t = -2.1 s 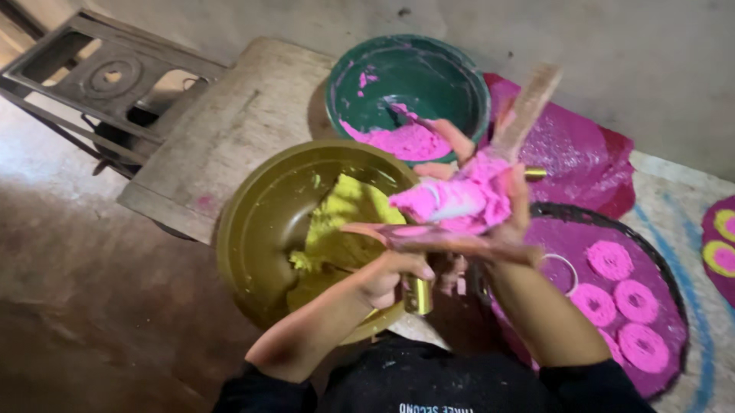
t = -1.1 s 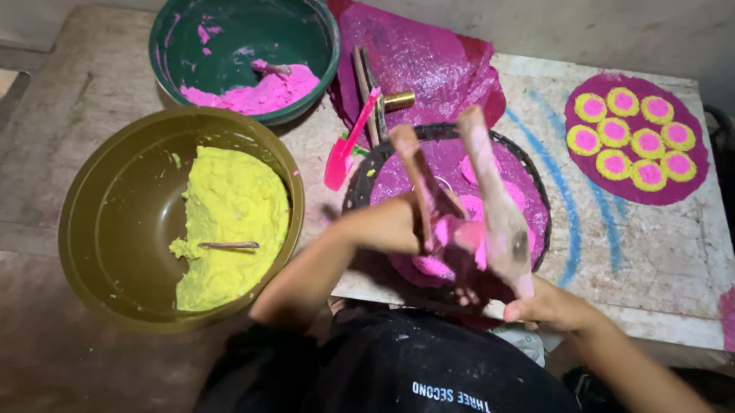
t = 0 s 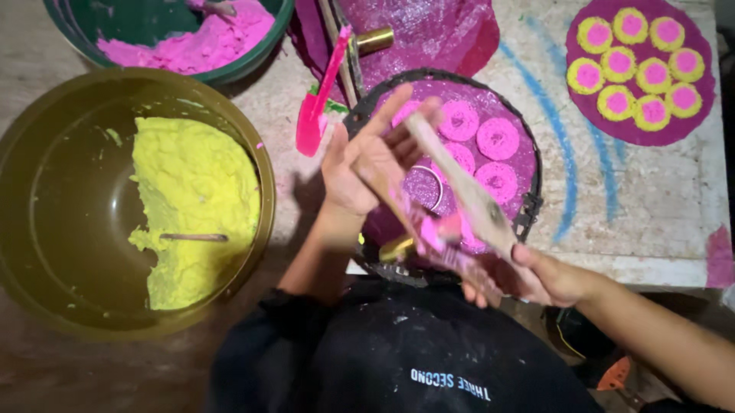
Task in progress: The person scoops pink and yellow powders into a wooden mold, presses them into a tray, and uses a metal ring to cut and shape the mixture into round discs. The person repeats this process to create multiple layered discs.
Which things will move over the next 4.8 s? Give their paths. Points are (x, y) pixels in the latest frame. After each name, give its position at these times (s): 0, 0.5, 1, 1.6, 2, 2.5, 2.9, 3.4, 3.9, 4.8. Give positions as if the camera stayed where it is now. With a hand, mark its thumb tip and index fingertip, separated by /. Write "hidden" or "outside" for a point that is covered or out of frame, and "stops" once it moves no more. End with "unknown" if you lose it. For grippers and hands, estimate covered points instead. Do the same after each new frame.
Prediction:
wooden dough press with brass nozzle, pink-stained: (454, 224) (467, 169) (434, 165) (436, 155) (453, 168) (529, 159) (564, 176) (543, 170) (415, 163) (379, 112)
thin metal ring: (420, 187) (420, 187) (420, 187) (420, 187) (420, 187) (414, 184) (421, 188) (373, 154) (367, 154) (367, 154)
left hand: (334, 136)/(401, 105) (374, 113)/(385, 88) (339, 104)/(352, 97) (354, 80)/(365, 79) (366, 105)/(384, 100) (405, 208)/(417, 146) (415, 214)/(428, 149) (377, 183)/(365, 116) (290, 85)/(353, 65) (272, 64)/(298, 73)
right hand: (530, 244)/(464, 260) (524, 176)/(506, 219) (473, 175)/(472, 209) (467, 175)/(470, 199) (487, 180)/(494, 220) (586, 202)/(526, 203) (617, 232)/(540, 195) (589, 221)/(518, 188) (468, 169)/(458, 211) (407, 123)/(425, 140)

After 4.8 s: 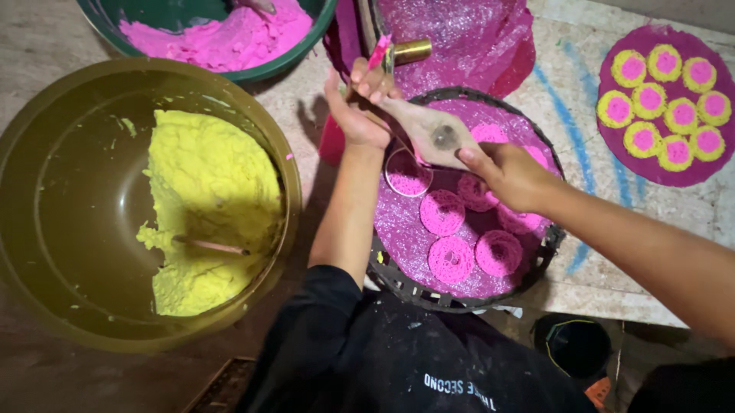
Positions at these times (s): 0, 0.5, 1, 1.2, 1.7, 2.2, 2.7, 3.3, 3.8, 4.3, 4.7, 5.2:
wooden dough press with brass nozzle, pink-stained: (434, 138) (429, 151) (461, 119) (500, 135) (598, 213) (495, 268) outside (167, 198) (64, 39) (105, 10) outside (155, 106)
thin metal ring: (409, 172) (409, 172) (409, 172) (414, 177) (406, 231) (397, 230) stops
wooden scoop stick, pink-coated: (260, 5) (260, 5) (260, 5) (260, 5) (260, 5) (260, 5) (260, 5) (260, 5) outside (282, 15) (268, 51) (231, 95)
left hand: (329, 72)/(355, 86) (329, 87)/(351, 100) (399, 143)/(391, 109) (413, 204)/(399, 145) (406, 256)/(402, 190) (417, 289)/(426, 231) outside/(360, 385) (112, 262)/(165, 227) (106, 74)/(115, 76) (140, 40)/(131, 30) (134, 33)/(129, 29) (162, 120)/(156, 76)
right hand: (464, 154)/(472, 170) (459, 164)/(469, 191) (497, 152)/(493, 157) (539, 180)/(501, 181) (632, 267)/(559, 244) (516, 339)/(509, 289) outside/(444, 383) (241, 73)/(193, 75) outside (308, 17)/(300, 6) (288, 55)/(273, 48) (248, 107)/(246, 96)

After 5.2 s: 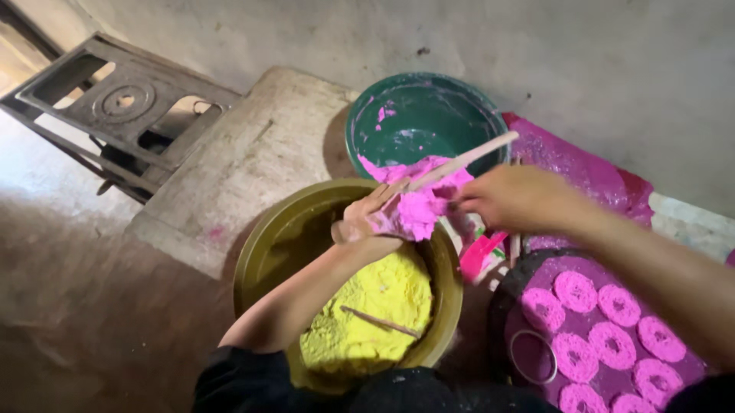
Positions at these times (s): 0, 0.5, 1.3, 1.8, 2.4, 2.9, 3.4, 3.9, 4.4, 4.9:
wooden dough press with brass nozzle, pink-stained: (408, 201) (393, 222) (343, 175) (293, 147) (510, 307) outside (591, 374) (557, 334) (558, 328) (543, 332)
wooden scoop stick, pink-coated: (442, 206) (433, 239) (401, 243) (420, 192) (448, 166) stops
left hand: (411, 209)/(415, 185) (386, 243)/(387, 210) (355, 201)/(347, 178) (310, 183)/(302, 170) (478, 362)/(488, 321) outside (553, 328)/(605, 270) (491, 266)/(509, 262) (496, 263)/(513, 263) (490, 258)/(508, 264)
right hand: (470, 215)/(462, 209) (476, 271)/(461, 254) (420, 262)/(409, 240) (439, 212)/(433, 204) (625, 329)/(602, 250) outside (710, 411)/outside (628, 353)/(605, 391) (619, 357)/(628, 401) (604, 361)/(596, 399)

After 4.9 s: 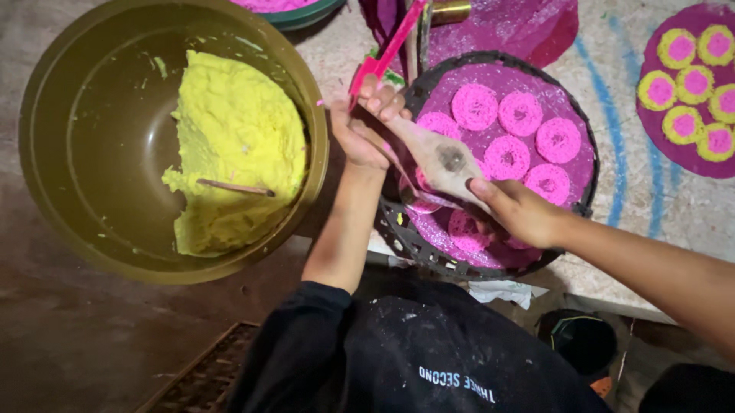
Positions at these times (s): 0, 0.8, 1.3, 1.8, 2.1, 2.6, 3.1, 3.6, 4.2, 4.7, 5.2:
wooden dough press with brass nozzle, pink-stained: (442, 163) (584, 195) (621, 217) (583, 97) outside outside outside stops
wooden dough press with brass nozzle, yellow-stained: (419, 23) (419, 23) (419, 23) (419, 23) (419, 23) (419, 23) (409, 4) outside (405, 339) outside (100, 302)
thin metal ring: (419, 193) (422, 190) (422, 191) (383, 199) (351, 237) (342, 232) (334, 221) stops
left hand: (343, 97)/(365, 98) (423, 216)/(426, 195) (429, 217)/(405, 158) (396, 231)/(356, 178) (366, 256)/(328, 211) (356, 248)/(330, 198) (359, 236)/(333, 190) (402, 230)/(400, 209) (456, 385)/(467, 370) outside/(386, 409) (83, 371)/(110, 328)
right hand: (477, 181)/(477, 216) (639, 252)/(549, 214) (664, 285)/(574, 221) (592, 156)/(549, 139) (471, 23)/outside outside outside outside (502, 400)/(493, 334) outside (187, 173)/(129, 196)

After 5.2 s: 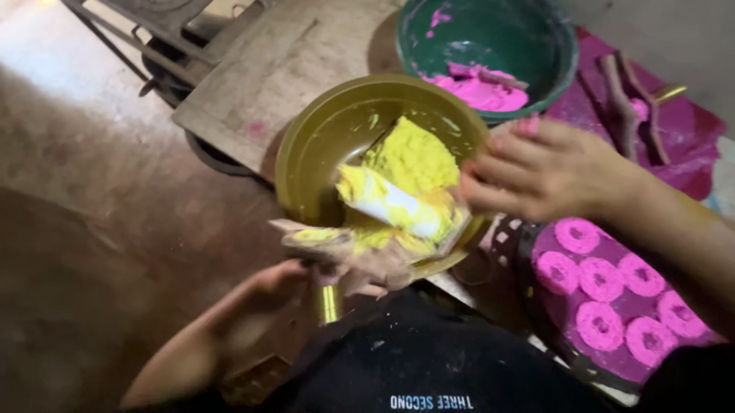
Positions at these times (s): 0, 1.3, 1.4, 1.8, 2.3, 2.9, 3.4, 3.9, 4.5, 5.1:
wooden dough press with brass nozzle, yellow-stained: (362, 241) (307, 187) (310, 186) (356, 192) (376, 213) (357, 197) (350, 195) (370, 206) (346, 176) (334, 152)
wooden scoop stick, yellow-coated: hidden (400, 230) (413, 235) (470, 203) (469, 223) (469, 212) (471, 213) (461, 211) (483, 205) (414, 187)
left hand: (358, 277)/(381, 257) (331, 185)/(313, 166) (330, 184)/(311, 164) (366, 202)/(353, 162) (386, 225)/(389, 199) (366, 210)/(369, 179) (365, 207)/(366, 184) (373, 207)/(377, 174) (359, 183)/(354, 157) (350, 168)/(332, 134)
right hand: (484, 174)/(458, 173) (431, 242)/(398, 225) (450, 250)/(414, 234) (507, 218)/(491, 210) (456, 231)/(434, 211) (464, 229)/(452, 213) (465, 225)/(465, 211) (444, 226)/(426, 210) (479, 221)/(459, 200) (429, 216)/(416, 192)

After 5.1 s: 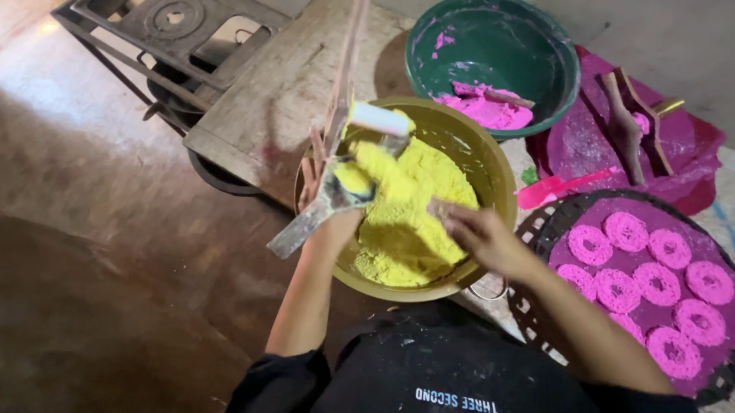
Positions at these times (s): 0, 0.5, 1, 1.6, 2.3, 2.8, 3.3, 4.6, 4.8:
wooden dough press with brass nozzle, yellow-stained: (345, 166) (303, 118) (554, 312) (689, 410) (658, 303) (634, 282) (689, 296) (700, 355) (698, 351)
wooden scoop stick, yellow-coated: (423, 201) (414, 221) (380, 232) stops
left hand: (361, 182)/(343, 148) (336, 152)/(328, 134) (502, 329)/(520, 292) outside/(660, 398) (581, 218)/(606, 215) (563, 199)/(586, 199) (625, 205)/(647, 204) (627, 255)/(647, 264) (647, 252)/(669, 261)
right hand: (440, 231)/(426, 207) (436, 239)/(424, 204) (707, 325)/(710, 216) outside (710, 325)/(665, 348) (664, 305)/(645, 343) outside/(706, 345) outside outside/(706, 408)

